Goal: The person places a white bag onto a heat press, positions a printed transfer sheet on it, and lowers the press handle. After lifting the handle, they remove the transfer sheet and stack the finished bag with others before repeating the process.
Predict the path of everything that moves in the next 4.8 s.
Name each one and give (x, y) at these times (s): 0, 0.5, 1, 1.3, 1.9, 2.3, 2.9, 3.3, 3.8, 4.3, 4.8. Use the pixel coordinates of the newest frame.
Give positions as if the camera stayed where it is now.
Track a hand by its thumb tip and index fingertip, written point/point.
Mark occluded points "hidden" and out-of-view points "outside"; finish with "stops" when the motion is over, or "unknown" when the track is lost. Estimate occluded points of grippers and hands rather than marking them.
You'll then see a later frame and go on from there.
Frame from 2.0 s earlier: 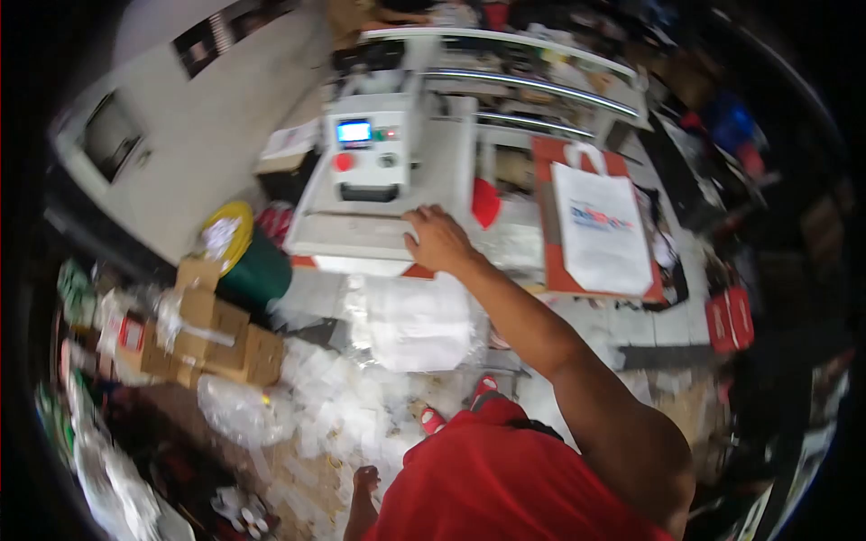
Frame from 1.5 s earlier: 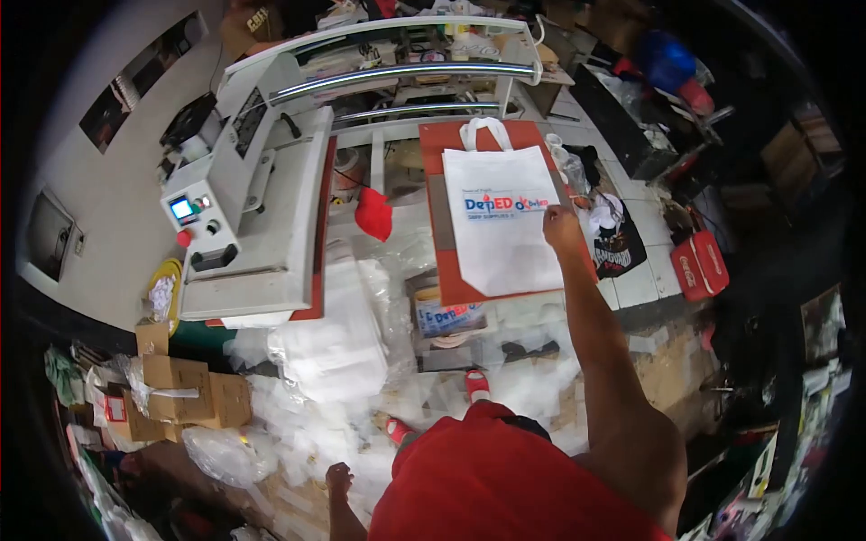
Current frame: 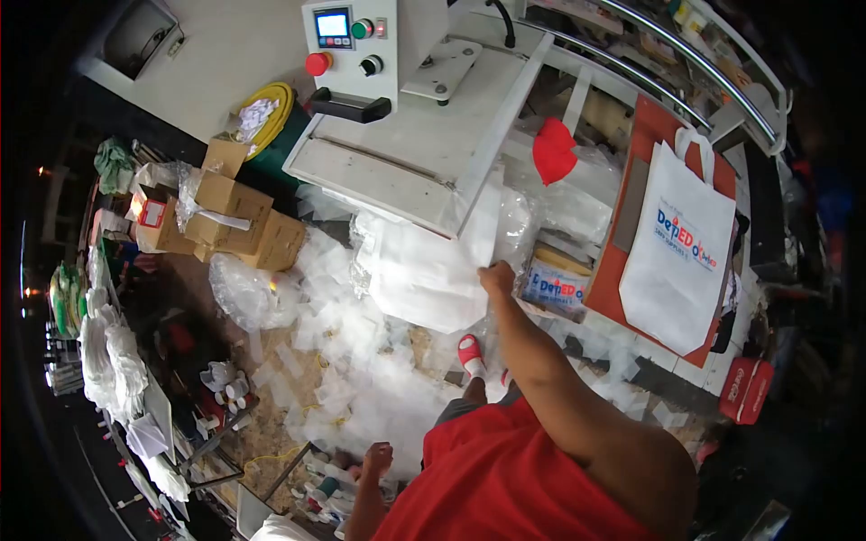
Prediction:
white tote bag: (430, 268) (505, 352) (816, 214) (680, 254) stops
clear printed transfer sheet: (556, 288) (556, 288) (556, 288) (556, 288) (556, 288) (556, 288) (577, 337) (594, 384) (658, 351) (682, 245) (683, 241)
left hand: (389, 442)/(388, 441) (431, 307)/(417, 269) (778, 197)/(806, 177) (649, 258)/(658, 236) (623, 268)/(624, 246) (444, 425)/(439, 423) (445, 384)/(444, 380) (554, 365)/(555, 346) (635, 342)/(637, 335) (677, 233)/(671, 216) (675, 259)/(680, 236)
right hand: (483, 267)/(494, 265) (599, 307)/(606, 284) (842, 322)/(848, 310) (721, 300)/(725, 290) (726, 340)/(725, 337) (606, 307)/(614, 304) (607, 330)/(609, 325) (640, 382)/(647, 360) (717, 378)/(716, 370) (737, 281)/(745, 274) (704, 299)/(713, 281)

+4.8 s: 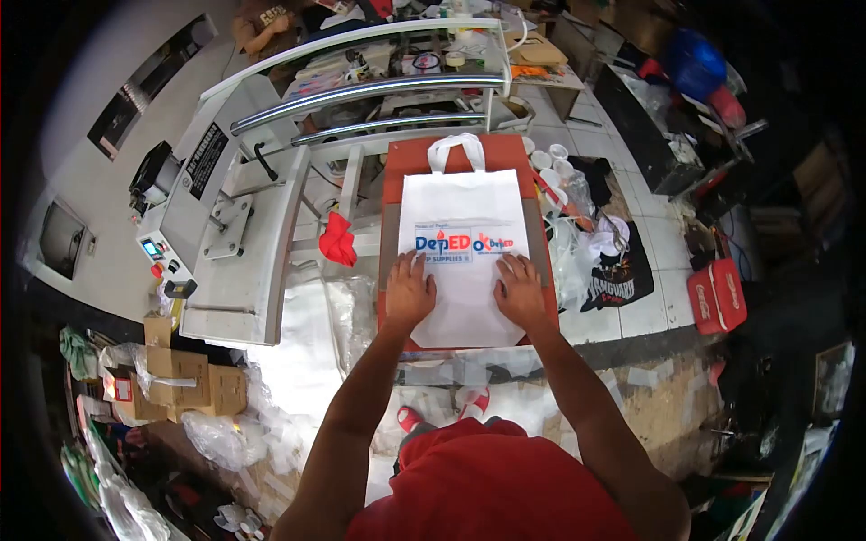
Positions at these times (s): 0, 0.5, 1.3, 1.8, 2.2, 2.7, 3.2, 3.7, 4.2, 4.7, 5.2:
white sliding heat press head: (223, 237) (223, 237) (223, 237) (214, 236) (217, 232) (217, 232) (266, 229) (371, 221) (436, 217) (430, 211) (430, 211)
left hand: (428, 272)/(420, 251) (430, 279)/(420, 256) (219, 310)/(214, 300) (182, 296)/(177, 286) (187, 296)/(183, 283) (189, 295)/(187, 283) (253, 290)/(249, 279) (380, 300)/(373, 285) (322, 347)/(322, 336) (240, 286)/(233, 273) (192, 292)/(193, 294)
right hand: (501, 281)/(502, 260) (501, 282)/(501, 260) (526, 300)/(536, 295) (524, 305)/(532, 303) (526, 305)/(535, 300) (526, 305)/(536, 299) (528, 305)/(536, 300) (529, 294)/(535, 284) (427, 303)/(434, 280) (421, 281)/(432, 271) (389, 287)/(399, 283)

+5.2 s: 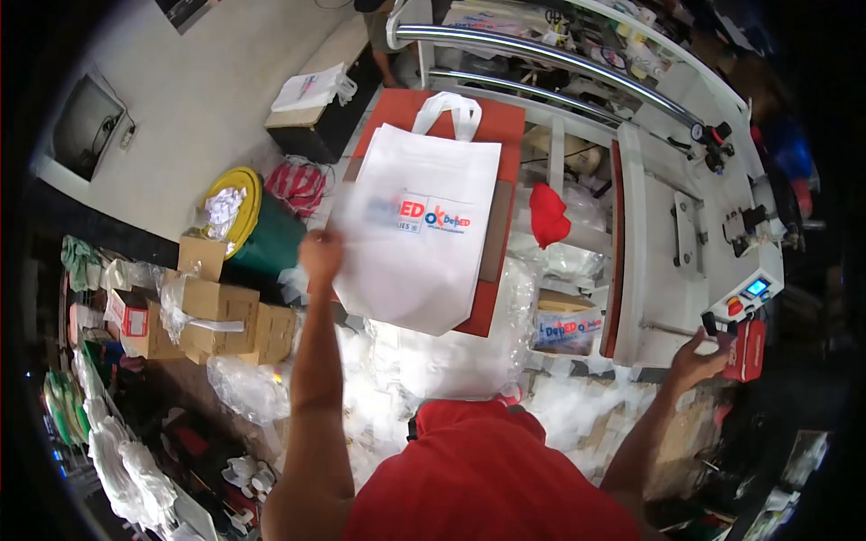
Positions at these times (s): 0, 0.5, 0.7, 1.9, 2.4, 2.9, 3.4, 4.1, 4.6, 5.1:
clear printed transfer sheet: (372, 216) (367, 434) hidden hidden hidden hidden hidden hidden hidden hidden
white tote bag: (433, 354) (449, 359) (449, 360) (402, 91) (416, 228) stops
clear printed transfer sheet: (567, 329) (567, 329) (567, 329) (567, 329) (567, 329) (567, 329) (565, 330) (429, 369) (418, 210) (419, 211)
left hand: (336, 234)/(330, 237) (346, 453)/(337, 457) (332, 440)/(323, 441) (282, 191)/(279, 162) (340, 244)/(343, 220) (309, 370)/(305, 361) (356, 433)/(350, 432) (335, 331)/(341, 332) (326, 228)/(329, 220) (359, 238)/(359, 211)
right hand: (700, 325)/(717, 328) (490, 346)/(513, 342) (496, 346)/(514, 344) (488, 224)/(487, 206) (463, 262)/(466, 248) (569, 356)/(575, 353) (599, 324)/(604, 321) (495, 329)/(495, 324) (467, 213)/(476, 212) (432, 254)/(446, 234)

